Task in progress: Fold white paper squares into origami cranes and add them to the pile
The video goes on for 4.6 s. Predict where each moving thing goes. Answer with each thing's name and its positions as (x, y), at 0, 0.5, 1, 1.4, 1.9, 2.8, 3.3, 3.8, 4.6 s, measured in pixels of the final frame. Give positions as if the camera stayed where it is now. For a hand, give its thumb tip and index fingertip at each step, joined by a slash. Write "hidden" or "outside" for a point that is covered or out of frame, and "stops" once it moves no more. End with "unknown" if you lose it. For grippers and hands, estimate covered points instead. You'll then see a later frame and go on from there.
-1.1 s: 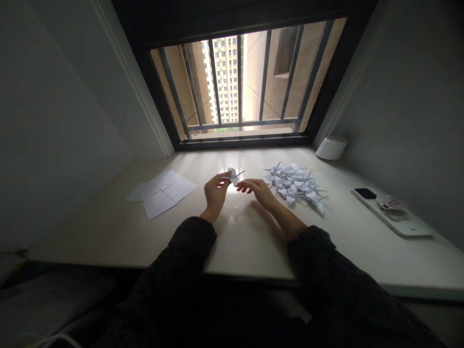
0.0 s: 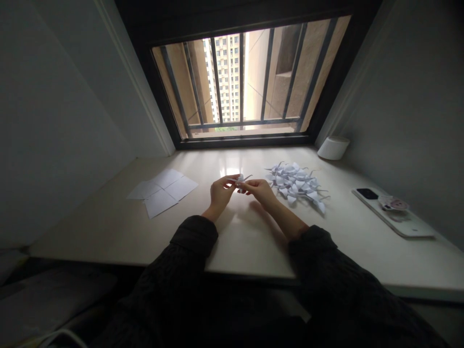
white origami crane: (241, 180) (239, 179) (241, 179) (240, 178) (239, 179) (238, 179) (240, 181) (249, 178) (296, 177)
left hand: (238, 183)/(238, 175) (237, 181)/(238, 176) (238, 181)/(239, 175) (237, 180)/(238, 175) (238, 180)/(238, 175) (236, 179)/(235, 172) (237, 182)/(236, 169) (240, 186)/(237, 167) (243, 191)/(245, 186)
right hand: (238, 184)/(239, 191) (238, 183)/(239, 190) (237, 185)/(240, 189) (238, 185)/(239, 186) (237, 185)/(240, 187) (244, 182)/(245, 181) (250, 178)/(250, 176) (260, 174)/(260, 175) (304, 176)/(304, 177)

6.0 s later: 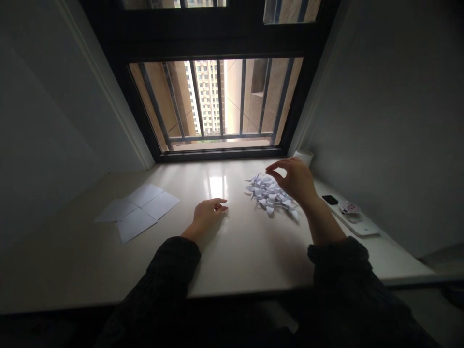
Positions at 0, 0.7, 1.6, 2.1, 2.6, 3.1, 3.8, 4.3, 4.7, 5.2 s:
white paper square: (160, 204) (160, 204) (153, 200) (195, 178) (165, 199) (176, 186) (216, 187) (218, 188) (219, 190) (218, 192)
left hand: (226, 208)/(227, 202) (197, 197)/(197, 194) (146, 199)/(146, 202) (181, 181)/(180, 179) (167, 204)/(164, 204) (175, 189)/(174, 189) (201, 188)/(203, 189) (210, 194)/(208, 184) (214, 193)/(207, 184) (212, 192)/(210, 192)
right hand: (267, 172)/(266, 172) (226, 211)/(224, 210) (225, 212)/(224, 211) (228, 206)/(225, 202) (225, 209)/(223, 206) (226, 207)/(223, 197) (224, 200)/(224, 192) (231, 191)/(228, 193) (230, 192)/(229, 183) (228, 194)/(226, 186)

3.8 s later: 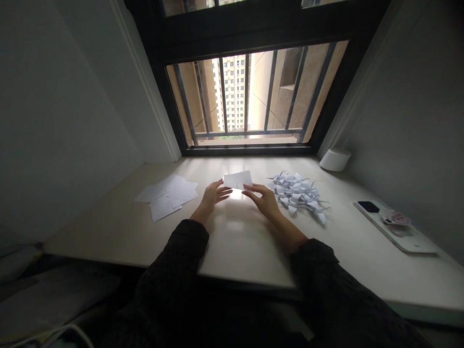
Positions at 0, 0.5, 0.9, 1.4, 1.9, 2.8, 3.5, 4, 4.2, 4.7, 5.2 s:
white paper square: (237, 180) (239, 180) (240, 182) (238, 185) (238, 185) (237, 189) (237, 191) (238, 188) (247, 187) (247, 187) (241, 186)
left hand: (223, 179)/(224, 181) (231, 185)/(230, 176) (236, 184)/(228, 176) (233, 183)/(232, 184) (234, 183)/(230, 179) (234, 183)/(233, 179) (234, 185)/(232, 180) (233, 183)/(231, 181) (238, 185)/(237, 183) (238, 185)/(238, 183) (234, 182)/(233, 182)
right hand: (245, 192)/(245, 185) (252, 184)/(249, 186) (251, 185)/(251, 177) (248, 187)/(247, 179) (248, 188)/(248, 180) (248, 190)/(247, 183) (248, 190)/(246, 184) (247, 187)/(253, 177) (243, 188)/(242, 189) (243, 188)/(244, 194) (243, 191)/(244, 195)

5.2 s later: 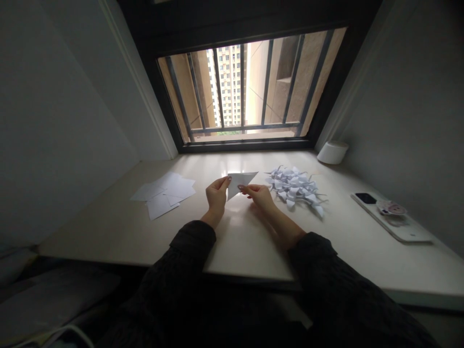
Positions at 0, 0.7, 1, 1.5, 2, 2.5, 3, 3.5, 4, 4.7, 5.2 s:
left hand: (231, 178)/(230, 177) (243, 184)/(242, 189) (243, 186)/(243, 190) (241, 185)/(241, 188) (240, 185)/(240, 190) (238, 183)/(237, 188) (237, 189)/(232, 187) (237, 185)/(238, 186) (226, 176)/(227, 177) (218, 174)/(216, 182) (209, 172)/(212, 178)
right hand: (240, 186)/(241, 191) (245, 184)/(248, 192) (248, 181)/(249, 188) (258, 174)/(258, 179) (264, 172)/(261, 183) (272, 169)/(264, 169) (242, 194)/(245, 198) (240, 188)/(240, 193) (236, 192)/(236, 197) stops

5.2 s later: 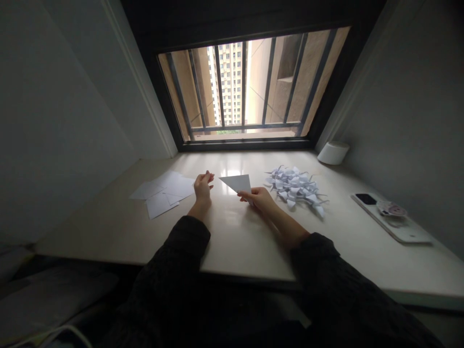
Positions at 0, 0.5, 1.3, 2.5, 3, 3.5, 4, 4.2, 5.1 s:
white paper square: (239, 183) (241, 182) (238, 179) (244, 179) (244, 173) (244, 172) (244, 168) (243, 168) (239, 178)
left hand: (210, 171)/(213, 177) (234, 180)/(233, 177) (229, 177)/(228, 177) (228, 180)/(228, 178) (227, 178)/(225, 175) (228, 180)/(227, 178) (226, 175)/(224, 172) (226, 175)/(225, 172) (235, 179)/(231, 172)
right hand: (239, 193)/(239, 197) (242, 191)/(243, 194) (249, 182)/(241, 184) (260, 179)/(257, 174) (260, 176)/(260, 177) (261, 174)/(262, 175) (260, 174)/(262, 175) (260, 174)/(262, 175) (248, 182)/(250, 170)

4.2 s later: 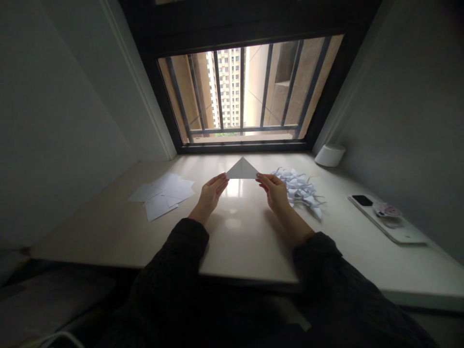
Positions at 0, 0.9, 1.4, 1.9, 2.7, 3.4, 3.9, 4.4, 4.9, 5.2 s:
white paper square: (242, 170) (237, 180) (241, 184) (237, 188) (239, 184) (248, 186) (237, 182) (238, 186) (244, 179) (243, 179)
left hand: (225, 177)/(224, 174) (234, 181)/(230, 174) (238, 184)/(236, 176) (237, 183)/(235, 178) (233, 181)/(229, 177) (239, 183)/(237, 178) (230, 177)/(230, 177) (233, 179)/(232, 179) (242, 187)/(241, 186) (244, 188)/(243, 192)
right hand: (259, 176)/(260, 177) (246, 184)/(249, 172) (246, 184)/(247, 176) (244, 187)/(243, 180) (241, 186)/(245, 180) (243, 184)/(242, 186) (239, 188)/(239, 189) (239, 190)/(241, 195) (244, 187)/(244, 193) (245, 185)/(245, 192)

